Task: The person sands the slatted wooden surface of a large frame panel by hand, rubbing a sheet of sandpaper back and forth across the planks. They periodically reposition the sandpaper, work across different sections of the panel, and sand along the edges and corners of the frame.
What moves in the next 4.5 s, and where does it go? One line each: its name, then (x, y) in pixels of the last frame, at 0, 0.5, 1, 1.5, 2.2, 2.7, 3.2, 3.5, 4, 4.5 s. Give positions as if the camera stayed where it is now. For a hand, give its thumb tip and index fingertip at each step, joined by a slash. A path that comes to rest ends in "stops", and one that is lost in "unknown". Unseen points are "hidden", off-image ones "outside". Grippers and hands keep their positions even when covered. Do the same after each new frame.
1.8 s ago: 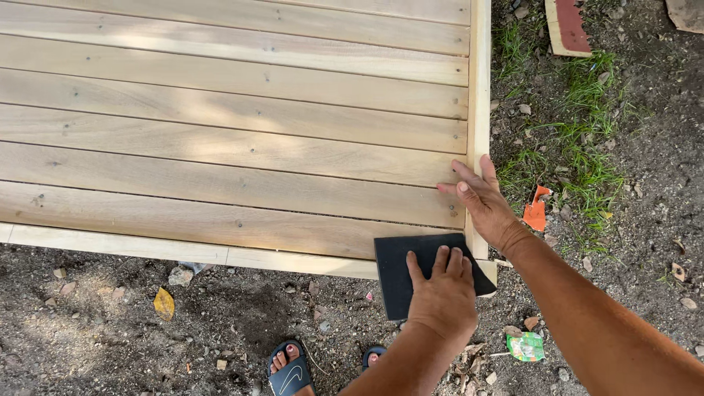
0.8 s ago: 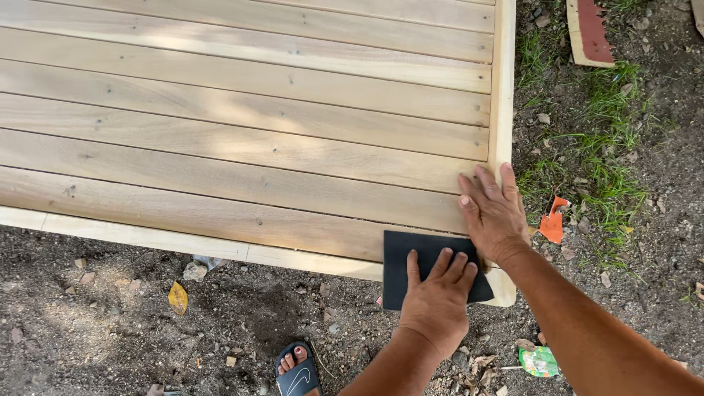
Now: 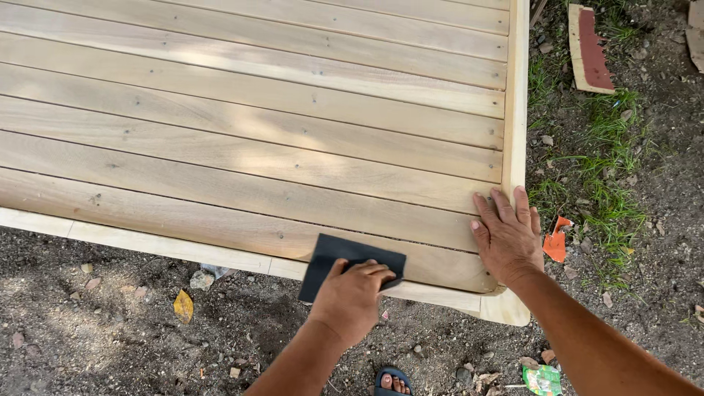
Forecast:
dark gray sandpaper sheet: (351, 273) (416, 282) (320, 277) (303, 269) (291, 267) (296, 261) (304, 256) (163, 241) (164, 224) (184, 203)
left hand: (377, 291)/(390, 275) (435, 306)/(448, 292) (349, 295)/(357, 262) (333, 287)/(342, 267) (322, 284)/(331, 260) (324, 276)/(334, 259) (326, 278)/(336, 256) (202, 241)/(210, 224) (194, 230)/(206, 212) (210, 219)/(224, 194)
right hand: (472, 220)/(477, 192) (473, 225)/(480, 194) (472, 222)/(481, 192) (474, 222)/(482, 192) (474, 222)/(484, 193) (480, 220)/(487, 191) (482, 217)/(494, 184) (470, 210)/(499, 182) (342, 188)/(366, 160) (343, 193)/(370, 166)

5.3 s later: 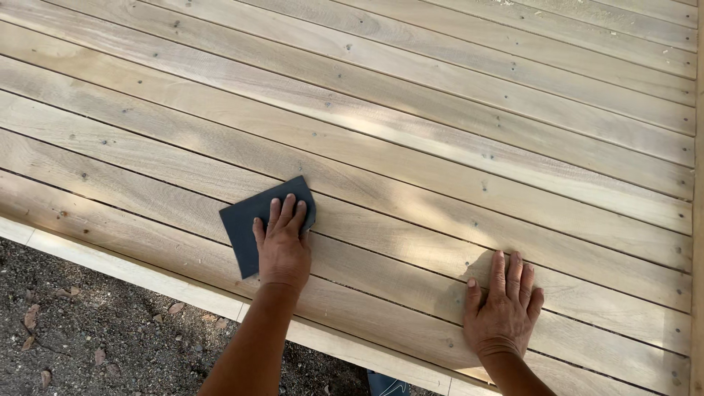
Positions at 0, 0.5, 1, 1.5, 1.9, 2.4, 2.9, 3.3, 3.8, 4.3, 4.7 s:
dark gray sandpaper sheet: (269, 224) (280, 215) (337, 224) (331, 208) (334, 205) (225, 175) (170, 162) (235, 175) (305, 194) (283, 155) (207, 119)
left hand: (303, 230)/(304, 201) (315, 231)/(315, 192) (360, 246)/(372, 209) (351, 228)/(367, 197) (353, 222)/(370, 190) (259, 185)/(256, 149) (209, 167)/(208, 138) (250, 196)/(272, 167) (315, 216)/(339, 190) (306, 172)/(314, 139) (245, 123)/(245, 98)
right hand: (474, 280)/(503, 253) (474, 286)/(505, 259) (474, 291)/(505, 265) (477, 295)/(508, 272) (399, 230)/(428, 206) (377, 194)/(418, 183) (382, 198)/(423, 187) (385, 199)/(424, 188) (385, 200)/(425, 189) (383, 201)/(424, 192) (382, 206)/(421, 197)

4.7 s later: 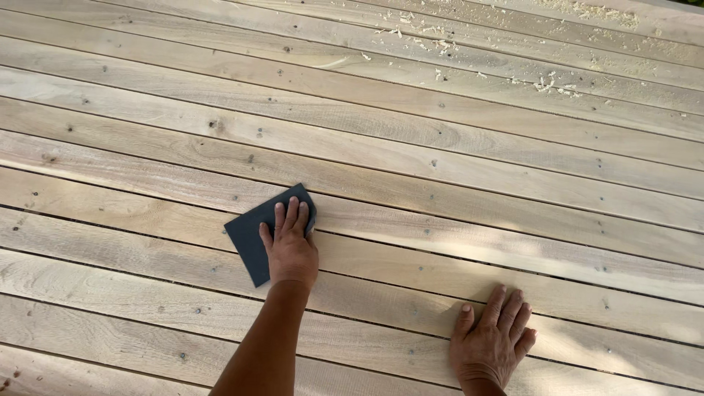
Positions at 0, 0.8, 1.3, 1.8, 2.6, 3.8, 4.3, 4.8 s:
dark gray sandpaper sheet: (271, 232) (392, 273) (259, 284) (195, 289) (329, 326) (330, 351) (259, 350) (248, 355)
left hand: (311, 230)/(306, 202) (412, 293)/(423, 258) (295, 294)/(293, 253) (232, 301)/(237, 260) (326, 364)/(361, 342) (336, 394)/(367, 364) (262, 393)/(303, 367) (262, 393)/(294, 360)
right hand: (469, 304)/(506, 288) (473, 303)/(512, 287) (463, 309)/(497, 295) (428, 341)/(472, 330) (434, 344)/(469, 328) (438, 341)/(458, 317) (434, 347)/(443, 315) (443, 380)/(443, 343)

